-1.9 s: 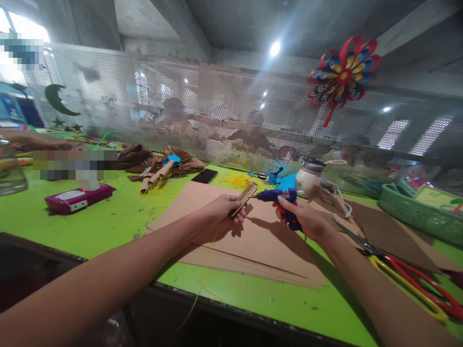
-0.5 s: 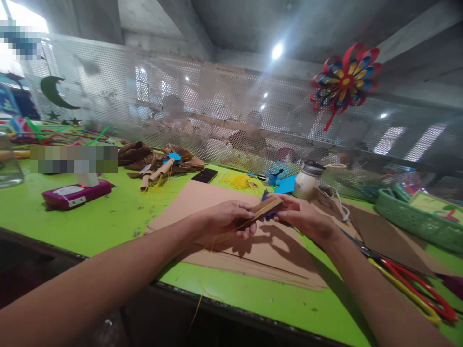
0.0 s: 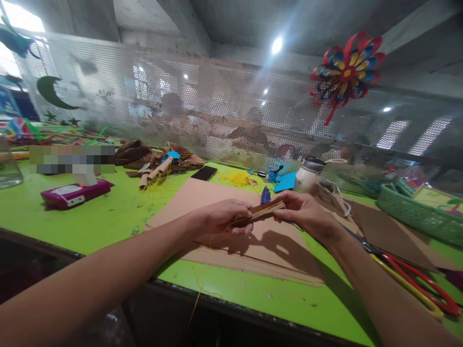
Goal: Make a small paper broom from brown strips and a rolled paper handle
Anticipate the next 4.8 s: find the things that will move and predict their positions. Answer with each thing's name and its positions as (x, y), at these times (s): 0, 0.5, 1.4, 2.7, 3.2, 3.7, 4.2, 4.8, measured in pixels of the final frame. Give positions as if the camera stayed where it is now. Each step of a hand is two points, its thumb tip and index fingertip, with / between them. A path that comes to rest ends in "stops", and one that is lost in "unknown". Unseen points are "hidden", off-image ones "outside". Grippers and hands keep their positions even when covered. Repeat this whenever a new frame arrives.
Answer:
folded brown paper strip: (259, 213) (257, 213) (261, 217) (252, 220) (246, 221) stops
left hand: (252, 218)/(261, 223) (252, 217)/(263, 223) (255, 228)/(270, 226) (262, 223)/(262, 227) (264, 217)/(263, 226) (263, 222)/(261, 229) stops
right hand: (277, 215)/(272, 203) (275, 209)/(271, 205) (276, 199)/(274, 207) (267, 212)/(267, 207) (261, 212)/(261, 206) (259, 214)/(257, 209) (256, 215)/(255, 204) (256, 215)/(255, 204)

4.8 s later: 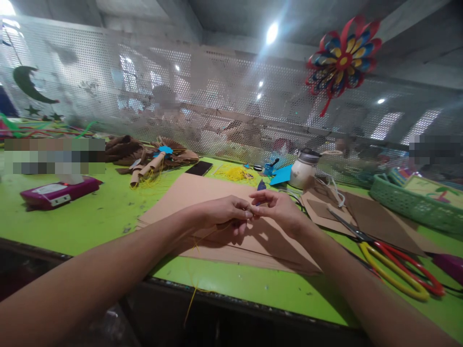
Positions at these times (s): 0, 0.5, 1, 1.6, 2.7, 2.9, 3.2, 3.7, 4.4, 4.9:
folded brown paper strip: (239, 218) (240, 216) (245, 211) (246, 211) (240, 217) (240, 217) (243, 216) (245, 213) (254, 214) (252, 231)
thin yellow string: (195, 285) (196, 285) (196, 286) (196, 285) (195, 287) (195, 286) (195, 287) (196, 285) (202, 282) (204, 279)
left hand: (257, 219)/(258, 223) (254, 218)/(254, 223) (249, 216)/(252, 219) (252, 211)/(255, 221) (255, 211)/(257, 223) (255, 214)/(257, 222) (255, 213)/(257, 222) (253, 198)/(260, 214) (249, 195)/(261, 216) (260, 218)/(263, 222)
right hand: (251, 209)/(250, 198) (261, 204)/(259, 196) (266, 194)/(260, 195) (261, 200)/(259, 195) (253, 207)/(250, 198) (255, 205)/(251, 199) (256, 204)/(253, 198) (263, 198)/(259, 195) (269, 192)/(264, 195) (260, 200)/(253, 197)

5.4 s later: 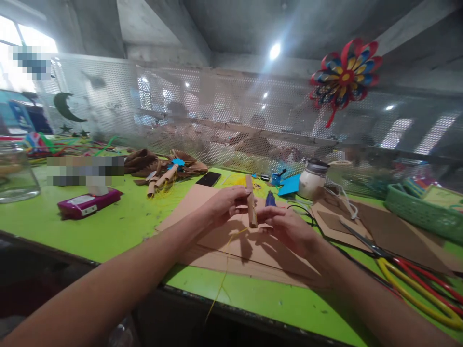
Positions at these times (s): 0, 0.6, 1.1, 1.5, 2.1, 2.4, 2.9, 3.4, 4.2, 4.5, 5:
blue hot glue gun: (271, 201) (271, 201) (271, 201) (271, 201) (271, 201) (271, 201) (271, 201) (271, 201) (290, 192) (281, 191) (268, 202)
folded brown paper strip: (251, 201) (245, 191) (245, 189) (247, 189) (259, 215) (262, 225) (266, 223) (254, 203) (245, 187) (240, 184) (239, 183)
thin yellow string: (224, 275) (231, 278) (234, 265) (239, 254) (239, 263) (239, 271) (241, 269) (239, 253) (233, 250) (234, 258) (234, 257)
left hand: (251, 192)/(251, 197) (243, 183)/(244, 184) (242, 183)/(242, 185) (244, 182)/(245, 184) (263, 205)/(266, 211) (269, 216)/(272, 224) (270, 221)/(272, 225) (257, 200)/(255, 205) (246, 187)/(246, 186) (241, 182)/(241, 184) (240, 181)/(241, 183)
right hand: (262, 223)/(257, 218) (256, 226)/(256, 233) (250, 237)/(252, 253) (251, 242)/(255, 257) (270, 204)/(265, 211) (269, 207)/(272, 214) (270, 203)/(273, 211) (290, 205)/(288, 207) (287, 201)/(287, 194) (278, 203)/(280, 191) (270, 217)/(267, 203)

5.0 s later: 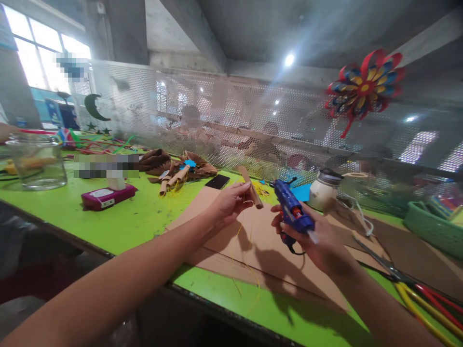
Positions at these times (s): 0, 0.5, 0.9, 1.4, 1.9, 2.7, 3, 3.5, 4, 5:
folded brown paper strip: (251, 187) (252, 191) (254, 193) (254, 195) stops
left hand: (252, 185)/(254, 187) (254, 188)/(255, 192) (256, 190)/(257, 195) (257, 193)/(253, 199) (257, 193)/(253, 199) (259, 196)/(257, 200) (258, 196)/(257, 200) (256, 195)/(256, 201) (258, 197)/(257, 202) (255, 196)/(254, 201)
right hand: (283, 225)/(279, 210) (301, 216)/(290, 221) (297, 214)/(291, 224) (297, 216)/(292, 227) (297, 217)/(297, 232) (298, 217)/(300, 232) (298, 218)/(301, 233) (299, 220)/(303, 235) (297, 217)/(301, 232) (297, 223)/(302, 238)

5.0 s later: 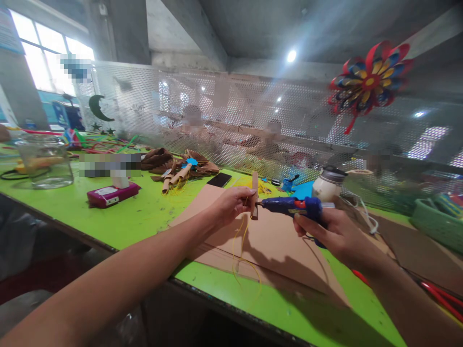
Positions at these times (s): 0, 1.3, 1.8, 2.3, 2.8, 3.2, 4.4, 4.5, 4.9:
right hand: (297, 219)/(303, 234) (301, 221)/(305, 239) (303, 220)/(308, 239) (304, 222)/(310, 240) (303, 221)/(310, 240) (305, 221)/(310, 241) (301, 219)/(305, 238) (302, 221)/(305, 239) (304, 224)/(307, 242)

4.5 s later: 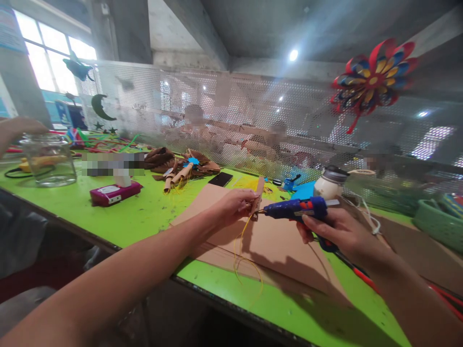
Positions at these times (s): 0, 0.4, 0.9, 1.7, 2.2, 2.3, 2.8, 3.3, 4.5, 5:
blue hot glue gun: (300, 210) (301, 212) (303, 206) (307, 210) (302, 217) (308, 212) (297, 201) (278, 211) (275, 203) (275, 203)
folded brown paper strip: (258, 198) (258, 198) (258, 198) (258, 197) (258, 198) (258, 197) (256, 195) (258, 199) (266, 192) (262, 197)
left hand: (260, 197)/(257, 201) (258, 196)/(256, 201) (259, 196)/(258, 200) (260, 196)/(255, 200) (260, 195)/(253, 200) (259, 195)/(253, 200) (258, 192)/(254, 197) (260, 196)/(258, 202) (269, 195)/(271, 198) (265, 194)/(267, 199)
right hand: (304, 220)/(307, 239) (306, 223)/(308, 242) (308, 216)/(309, 234) (312, 219)/(310, 238) (309, 226)/(308, 242) (315, 222)/(310, 237) (291, 208)/(293, 204) (285, 214)/(281, 209) (266, 213)/(265, 219) (267, 214)/(267, 223)

